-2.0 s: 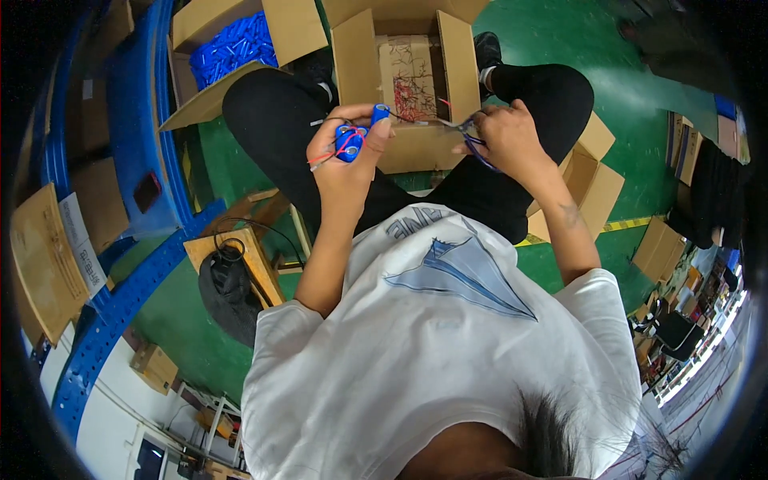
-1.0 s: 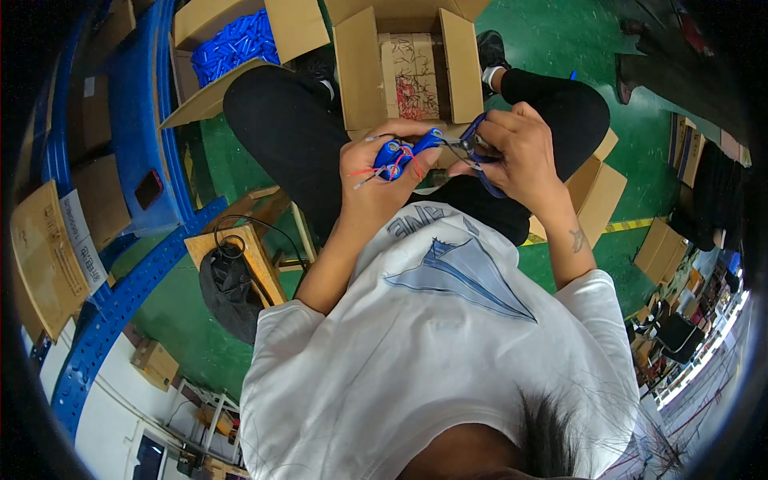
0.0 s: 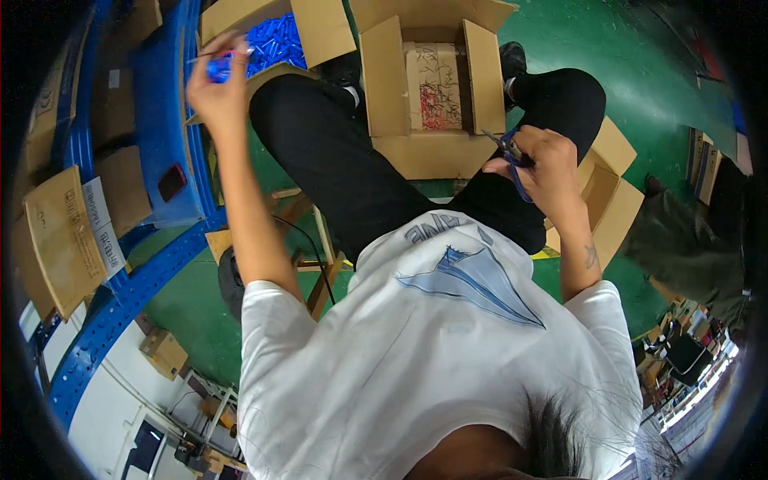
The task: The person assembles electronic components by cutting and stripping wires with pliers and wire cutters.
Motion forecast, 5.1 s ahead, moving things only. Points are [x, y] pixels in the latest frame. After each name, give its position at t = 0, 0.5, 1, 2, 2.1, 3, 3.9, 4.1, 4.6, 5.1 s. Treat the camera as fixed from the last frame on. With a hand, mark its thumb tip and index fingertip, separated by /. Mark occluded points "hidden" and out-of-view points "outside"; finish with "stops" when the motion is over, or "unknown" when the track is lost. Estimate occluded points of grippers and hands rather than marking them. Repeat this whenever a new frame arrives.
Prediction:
blue-handled scissors: [509, 151] [474, 123] [485, 136] [487, 163] [487, 163] [501, 162] [497, 177] [499, 186] [502, 179] [507, 180]
bunch of blue batteries with wires: [223, 67] [410, 132] [418, 149] [419, 153] [419, 153] [427, 162] [426, 166] [426, 167] [421, 161] [412, 154]
left hand: [244, 43]/[234, 40] [437, 127]/[435, 98] [442, 153]/[438, 126] [452, 168]/[437, 138] [454, 168]/[439, 139] [461, 166]/[446, 148] [461, 171]/[445, 152] [459, 172]/[444, 153] [452, 168]/[455, 150] [439, 156]/[449, 140]
right hand: [485, 169]/[518, 155] [441, 134]/[461, 116] [459, 140]/[470, 128] [475, 193]/[499, 169] [475, 193]/[500, 168] [498, 171]/[518, 157] [480, 203]/[508, 181] [479, 217]/[506, 194] [480, 206]/[507, 193] [504, 214]/[504, 197]

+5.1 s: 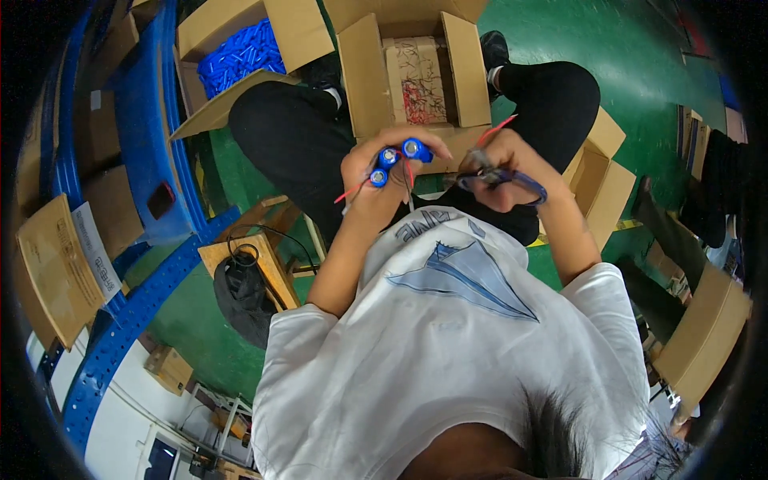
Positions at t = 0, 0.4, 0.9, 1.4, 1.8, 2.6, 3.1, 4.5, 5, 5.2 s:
blue-handled scissors: [494, 176] [479, 133] [470, 152] [469, 156] [468, 151] [446, 123] [459, 119] [440, 139] [518, 143] [514, 141]
bunch of blue batteries with wires: [394, 158] [384, 148] [394, 156] [395, 156] [388, 151] [313, 80] [406, 131] [422, 132] [421, 135] [423, 142]
left hand: [421, 159]/[431, 140] [417, 142]/[410, 124] [434, 154]/[425, 135] [431, 153]/[425, 132] [418, 147]/[415, 130] [340, 58]/[338, 53] [431, 120]/[429, 114] [422, 115]/[429, 119] [441, 129]/[452, 124] [443, 140]/[452, 129]
right hand: [493, 213]/[493, 193] [465, 160]/[493, 131] [458, 177]/[485, 147] [452, 184]/[476, 158] [455, 177]/[484, 150] [420, 141]/[447, 116] [449, 121]/[466, 113] [445, 172]/[440, 143] [491, 136]/[506, 137] [483, 141]/[500, 138]

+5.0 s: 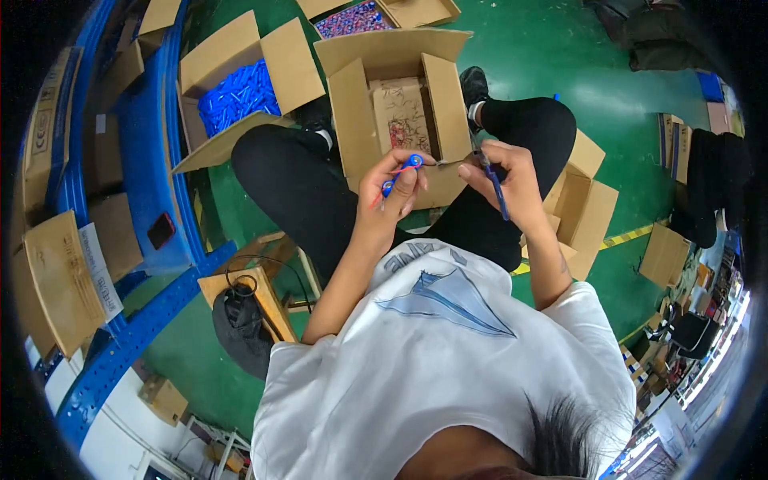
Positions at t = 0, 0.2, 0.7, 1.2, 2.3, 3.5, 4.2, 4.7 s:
blue-handled scissors: [490, 174] [485, 173] [490, 164] [475, 182] [457, 208] [463, 197] [482, 179] [445, 167]
bunch of blue batteries with wires: [401, 174] [403, 180] [401, 184] [403, 191] [406, 190] [405, 185] [385, 162] [380, 168]
left hand: [416, 168]/[428, 162] [419, 177]/[428, 167] [416, 181]/[428, 172] [427, 194]/[430, 177] [425, 197]/[434, 180] [431, 193]/[427, 172] [379, 160]/[407, 150] [394, 162]/[402, 150]
right hand: [465, 170]/[479, 170] [457, 175]/[473, 171] [472, 171]/[492, 164] [481, 184]/[488, 172] [436, 224]/[460, 239] [435, 211]/[467, 218] [479, 190]/[469, 207] [427, 190]/[463, 171]

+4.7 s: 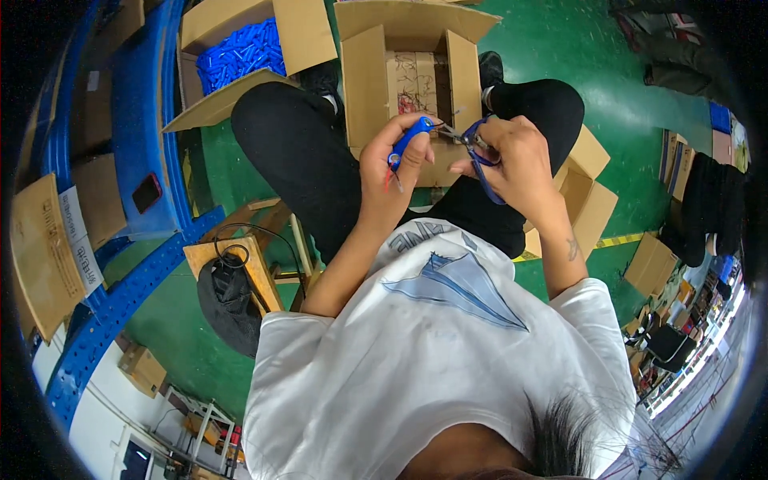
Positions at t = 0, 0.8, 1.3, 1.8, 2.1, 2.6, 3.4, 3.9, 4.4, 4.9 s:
blue-handled scissors: [474, 148] [471, 154] [476, 155] [449, 156] [447, 177] [476, 179] [498, 157] [505, 137] [466, 163] [465, 159]
bunch of blue batteries with wires: [409, 139] [414, 145] [190, 33] [399, 145] [401, 156] [401, 158] [414, 163] [423, 172] [411, 146] [410, 154]
left hand: [428, 134]/[433, 124] [438, 145]/[441, 135] [202, 31]/[190, 19] [418, 121]/[420, 77] [420, 137]/[416, 95] [426, 166]/[413, 138] [414, 170]/[414, 144] [433, 179]/[430, 158] [399, 150]/[410, 133] [421, 161]/[411, 133]
right hand: [453, 169]/[492, 155] [452, 173]/[491, 161] [457, 170]/[488, 159] [417, 172]/[438, 144] [427, 185]/[437, 166] [453, 186]/[463, 178] [449, 167]/[451, 165] [452, 143]/[458, 137] [448, 179]/[466, 169] [446, 181]/[477, 163]

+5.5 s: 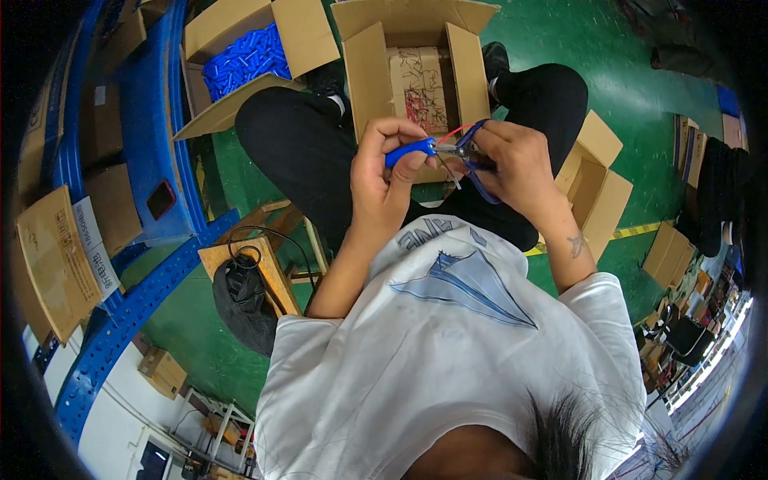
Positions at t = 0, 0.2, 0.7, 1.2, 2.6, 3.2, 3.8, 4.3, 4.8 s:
blue-handled scissors: [468, 154] [470, 166] [480, 172] [470, 137] [483, 130] [493, 41] [509, 63] [504, 62] [512, 27]
bunch of blue batteries with wires: [410, 151] [414, 154] [421, 143] [413, 123] hidden hidden hidden hidden hidden
left hand: [429, 154]/[413, 127] [426, 157]/[417, 133] [406, 147]/[427, 130] [415, 122]/[419, 107] [202, 55]/[187, 44] outside outside outside outside
right hand: [456, 171]/[484, 154] [449, 185]/[476, 167] [459, 207]/[474, 198] [463, 153]/[489, 134] [469, 146]/[499, 139] [500, 27]/[484, 63] [527, 62]/[491, 69] [515, 56]/[477, 69] [480, 20]/[481, 6]

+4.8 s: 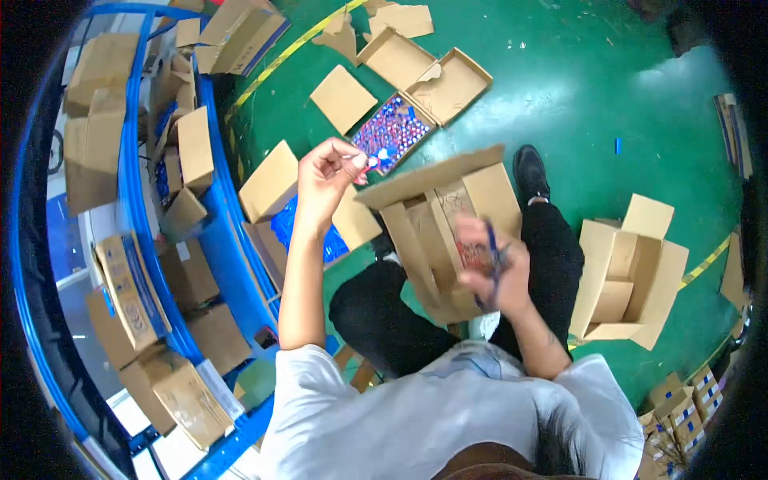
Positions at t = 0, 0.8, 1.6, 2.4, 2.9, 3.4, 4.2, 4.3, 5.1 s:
blue-handled scissors: [494, 260] [469, 360] [480, 373] [468, 383] [483, 393] [457, 378] [473, 385] [479, 385] [475, 400]
bunch of blue batteries with wires: [376, 160] [455, 363] [461, 377] [456, 372] [447, 370] [441, 368] [435, 387] [429, 388] [432, 398]
left hand: [366, 159]/[363, 159] outside outside [428, 374]/[457, 343] [418, 367]/[442, 352] [411, 366]/[435, 353] [445, 404]/[447, 386] [445, 397]/[442, 380] [446, 409]/[446, 391]
right hand: [458, 277]/[462, 238] [446, 366]/[439, 345] [461, 378]/[451, 360] [450, 389]/[461, 357] [469, 390]/[468, 382] [457, 382]/[456, 374] [452, 392]/[456, 385] [451, 390]/[455, 379] [445, 399]/[454, 393]

